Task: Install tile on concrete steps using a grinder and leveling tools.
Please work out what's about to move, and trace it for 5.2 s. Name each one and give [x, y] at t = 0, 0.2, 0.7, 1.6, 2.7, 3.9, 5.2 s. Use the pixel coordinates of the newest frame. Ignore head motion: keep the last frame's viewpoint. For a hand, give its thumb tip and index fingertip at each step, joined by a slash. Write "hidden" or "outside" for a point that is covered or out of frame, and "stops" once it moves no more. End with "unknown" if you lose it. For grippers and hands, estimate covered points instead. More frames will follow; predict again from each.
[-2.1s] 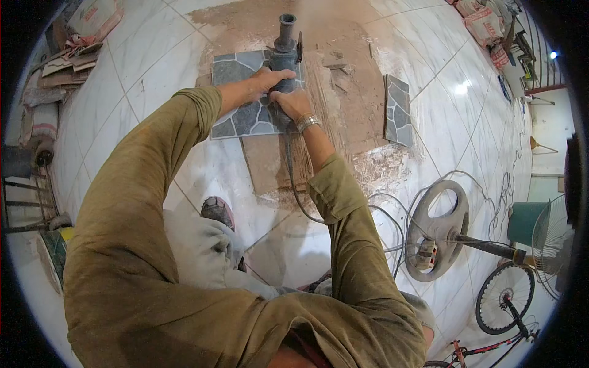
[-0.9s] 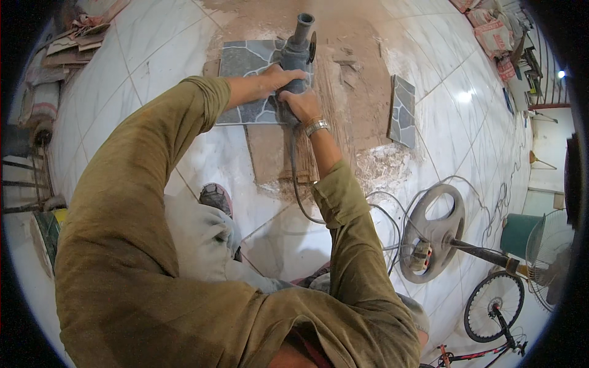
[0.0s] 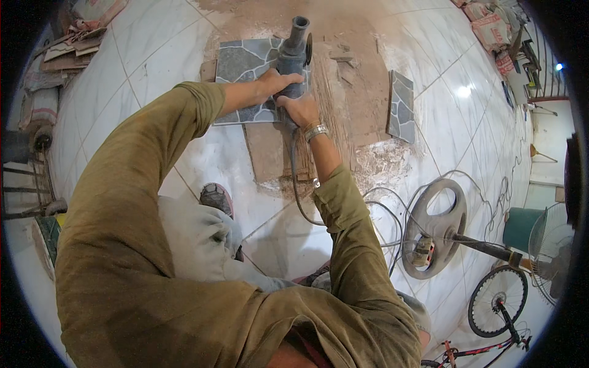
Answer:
grey angle grinder: [291, 66] [287, 67] [294, 69] [293, 75] [291, 82] [289, 91] [294, 103]
left hand: [302, 77]/[294, 81] [300, 78]/[293, 84] [302, 81]/[296, 85] [304, 88]/[297, 91] [300, 96]/[293, 97] [297, 103]/[291, 105] [304, 116]/[295, 113]
right hand: [280, 98]/[291, 100] [278, 100]/[289, 102] [280, 103]/[292, 103] [281, 109]/[289, 110] [278, 116]/[286, 114] [276, 128]/[284, 126] [284, 138]/[291, 131]

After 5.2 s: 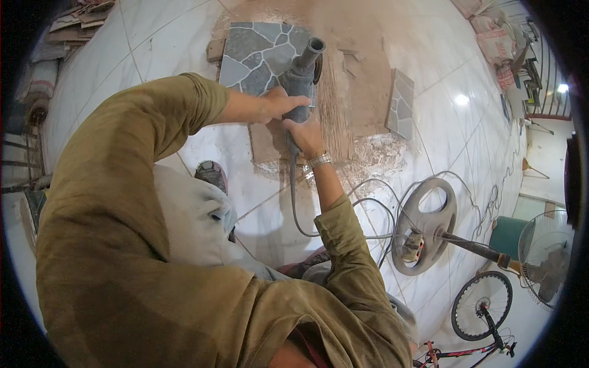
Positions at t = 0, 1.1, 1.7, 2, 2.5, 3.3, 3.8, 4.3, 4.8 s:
grey angle grinder: [299, 87] [297, 91] [295, 93] [297, 98] [293, 99] [297, 101] [292, 103] [295, 106] [294, 111]
left hand: [308, 101]/[299, 98] [310, 105]/[303, 109] [305, 108]/[300, 108] [307, 112]/[299, 115] [302, 115]/[296, 111] [308, 116]/[300, 117] [299, 122]/[294, 120] [301, 124]/[295, 120] [303, 127]/[296, 119]
right hand: [286, 120]/[294, 114] [284, 128]/[295, 119] [279, 132]/[288, 122] [283, 135]/[293, 123] [279, 136]/[290, 126] [282, 139]/[293, 129] [280, 140]/[288, 134] [280, 144]/[290, 133] [278, 148]/[287, 142]

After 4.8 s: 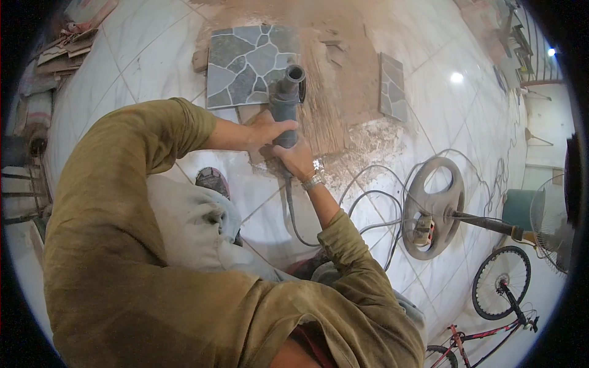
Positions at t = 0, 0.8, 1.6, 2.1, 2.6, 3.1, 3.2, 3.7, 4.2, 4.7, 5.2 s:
grey angle grinder: [285, 109] [284, 109] [284, 110] [285, 105] [284, 90] [286, 41] [282, 36] [279, 36] [275, 37] [283, 38] [284, 37]
left hand: [296, 123]/[289, 116] [296, 127]/[292, 120] [297, 129]/[294, 123] [296, 126]/[291, 121] [293, 106]/[287, 108] [295, 53]/[288, 56] [289, 44]/[285, 49] [269, 39]/[277, 43] [269, 39]/[281, 39] [290, 45]/[293, 49] [292, 44]/[293, 49]
right hand: [274, 147]/[283, 140] [274, 149]/[285, 136] [274, 153]/[284, 141] [274, 151]/[285, 144] [272, 134]/[282, 124] [274, 72]/[280, 73] [271, 63]/[279, 62] [267, 67]/[286, 58] stops

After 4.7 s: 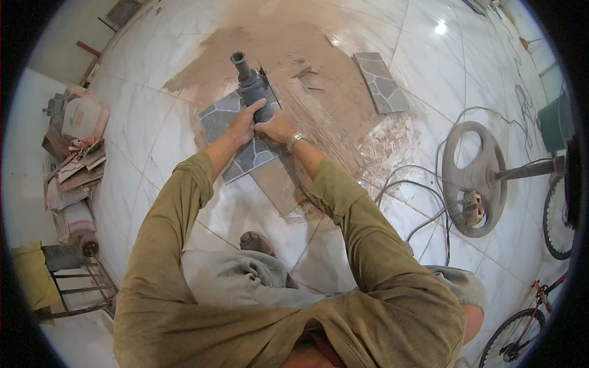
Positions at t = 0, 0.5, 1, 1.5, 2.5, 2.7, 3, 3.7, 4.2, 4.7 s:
grey angle grinder: [255, 95] [256, 92] [259, 102] [265, 118] [279, 146] [282, 151] [283, 158] [286, 163] [328, 90] [352, 87]
left hand: [264, 98]/[269, 99] [265, 96]/[270, 99] [267, 106]/[272, 106] [275, 126]/[279, 126] [291, 156]/[294, 152] [293, 162]/[295, 159] [295, 168]/[298, 164] [298, 176]/[301, 169] [276, 128]/[279, 128] [238, 134]/[240, 130]
right hand: [256, 127]/[268, 114] [257, 126]/[271, 112] [261, 138]/[275, 125] [268, 157]/[279, 144] [284, 187]/[293, 167] [287, 191]/[296, 173] [287, 194]/[294, 180] [292, 203]/[300, 194] [329, 128]/[342, 119] [356, 116]/[372, 103]

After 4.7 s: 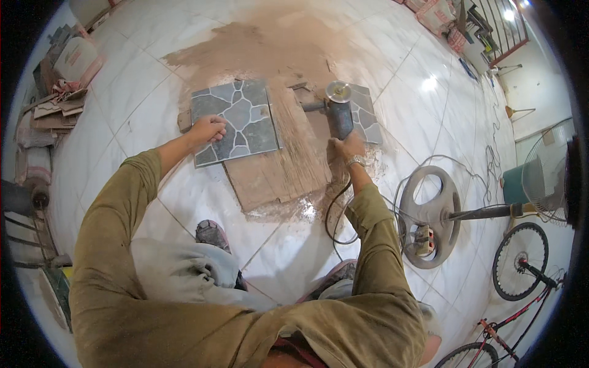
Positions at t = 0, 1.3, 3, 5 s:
grey stone-pattern square tile: [235, 121] [238, 118] hidden [523, 73]
thin tile offcut strip: [275, 116] [373, 112] hidden hidden
left hand: [224, 123]/[226, 121] [204, 128]/[205, 132] [416, 355]/[401, 348] [503, 75]/[498, 76]
right hand: [334, 138]/[352, 131] [363, 141]/[367, 142] [490, 360]/[485, 360] [526, 173]/[525, 176]

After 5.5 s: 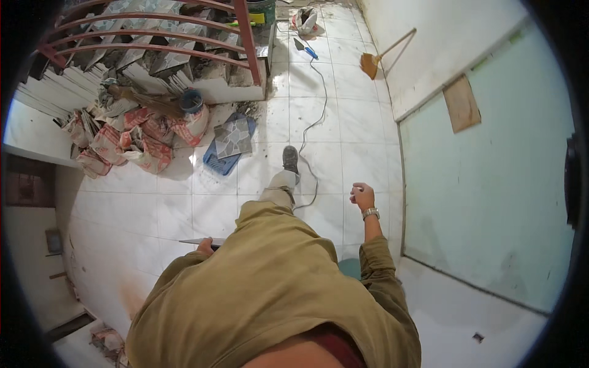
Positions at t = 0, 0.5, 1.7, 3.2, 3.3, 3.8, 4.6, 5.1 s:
grey stone-pattern square tile: [204, 243] [264, 115] [318, 5] [250, 52] [250, 54] [252, 63] stops
left hand: [221, 245]/[213, 236] [256, 119]/[258, 119] [292, 11]/[303, 18] [266, 65]/[264, 69] [266, 67]/[264, 71] [268, 77]/[266, 83] [338, 55]/[338, 58] [348, 51]/[348, 53]
right hand: [354, 187]/[353, 187] [397, 161]/[395, 163] [347, 12]/[342, 15] [329, 27]/[329, 29] [330, 28]/[330, 30] [333, 28]/[331, 32] [351, 30]/[348, 35] [361, 42]/[363, 45]

